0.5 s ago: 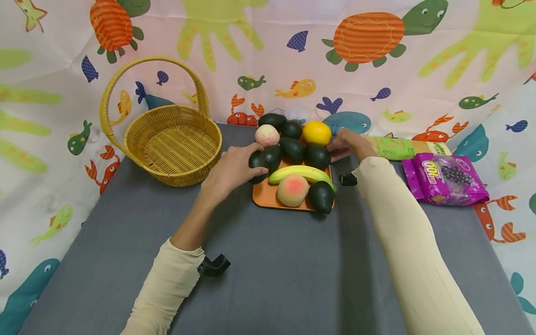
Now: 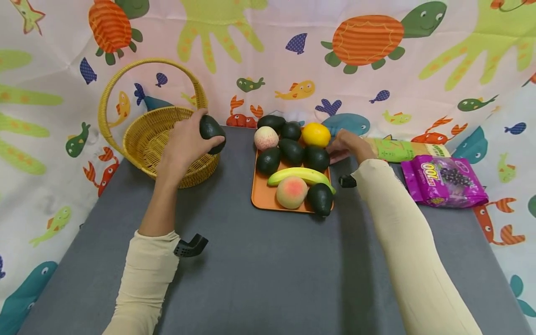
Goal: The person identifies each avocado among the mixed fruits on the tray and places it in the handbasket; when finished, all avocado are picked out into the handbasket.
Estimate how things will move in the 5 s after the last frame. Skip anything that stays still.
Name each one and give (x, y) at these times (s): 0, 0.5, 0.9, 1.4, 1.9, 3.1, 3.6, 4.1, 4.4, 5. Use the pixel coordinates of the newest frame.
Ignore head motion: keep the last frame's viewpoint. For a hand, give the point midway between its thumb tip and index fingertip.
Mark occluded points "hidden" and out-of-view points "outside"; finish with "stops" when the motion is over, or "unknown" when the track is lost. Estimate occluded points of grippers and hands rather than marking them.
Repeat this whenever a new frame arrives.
dark green avocado: (212, 134) (168, 123) (159, 138) (156, 139) hidden (172, 141) stops
yellow wicker handbasket: (172, 148) (172, 148) (172, 148) (172, 148) (172, 148) (189, 151) stops
left hand: (218, 125) (169, 111) (164, 127) (158, 135) (176, 137) (220, 182) (226, 177) (237, 153) (256, 141) (280, 147)

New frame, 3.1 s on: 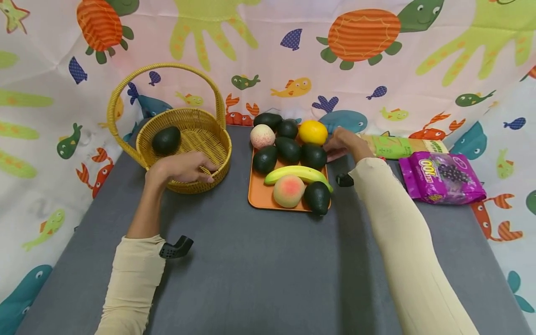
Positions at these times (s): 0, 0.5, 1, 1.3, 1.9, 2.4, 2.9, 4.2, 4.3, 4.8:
dark green avocado: (265, 159) (265, 159) (265, 159) (265, 159) (265, 159) (267, 161) (268, 160) (259, 143) (257, 142) (221, 118)
left hand: (216, 182) (221, 177) (233, 153) (251, 140) (276, 146) (277, 155) (278, 158) (271, 144) (268, 143) (234, 120)

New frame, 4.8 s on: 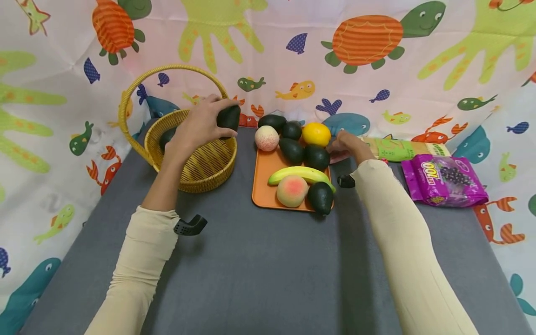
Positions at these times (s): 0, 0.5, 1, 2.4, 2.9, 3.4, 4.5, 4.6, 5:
dark green avocado: (228, 118) (202, 116) (206, 124) hidden (201, 128) stops
left hand: (240, 121) (214, 113) (213, 122) (226, 123) (246, 128) (296, 157) (329, 208) stops

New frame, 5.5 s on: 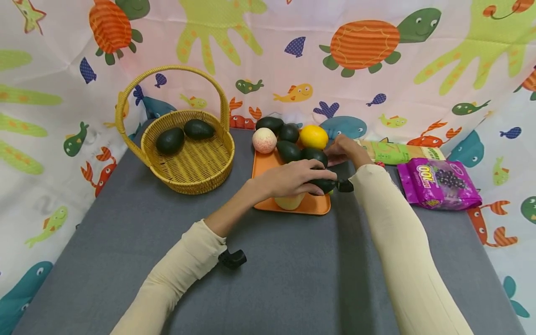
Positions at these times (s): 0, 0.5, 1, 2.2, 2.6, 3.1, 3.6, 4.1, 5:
dark green avocado: (322, 181) (302, 148) (280, 123) (178, 162) (174, 167) (172, 166) (172, 166) (171, 165) (169, 163)
left hand: (330, 187) (314, 147) (291, 117) (188, 143) (181, 145) (178, 145) (179, 141) (192, 133) (249, 128)

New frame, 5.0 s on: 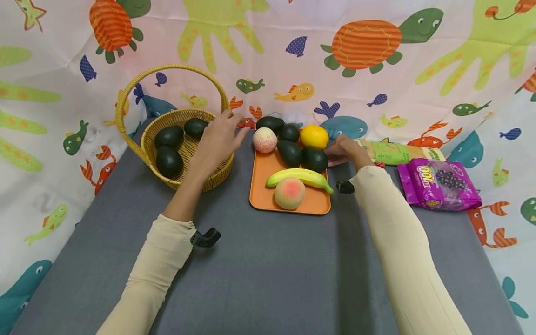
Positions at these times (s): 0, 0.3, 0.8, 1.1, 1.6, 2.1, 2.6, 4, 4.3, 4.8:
dark green avocado: (290, 153) (290, 153) (290, 153) (290, 153) (293, 155) (293, 155) (291, 145) (213, 132) (195, 140) (189, 146)
left hand: (250, 127) (273, 131) (296, 144) (300, 149) (303, 150) (304, 153) (303, 142) (225, 127) (208, 133) (196, 139)

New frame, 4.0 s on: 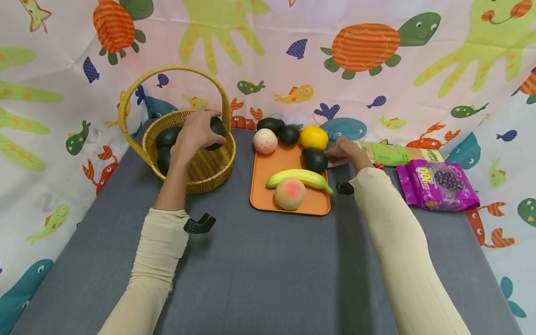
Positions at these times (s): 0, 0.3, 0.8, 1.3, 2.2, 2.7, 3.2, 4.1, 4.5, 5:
dark green avocado: (214, 133) (196, 141) (190, 147) stops
dark green avocado: (315, 160) (315, 160) (315, 160) (315, 160) (315, 160) (315, 160) (315, 160) (314, 164) (321, 153) (306, 144)
left hand: (227, 128) (209, 134) (197, 139) (196, 140) (224, 127) (274, 133) (315, 144) (328, 162) (329, 153) (315, 145)

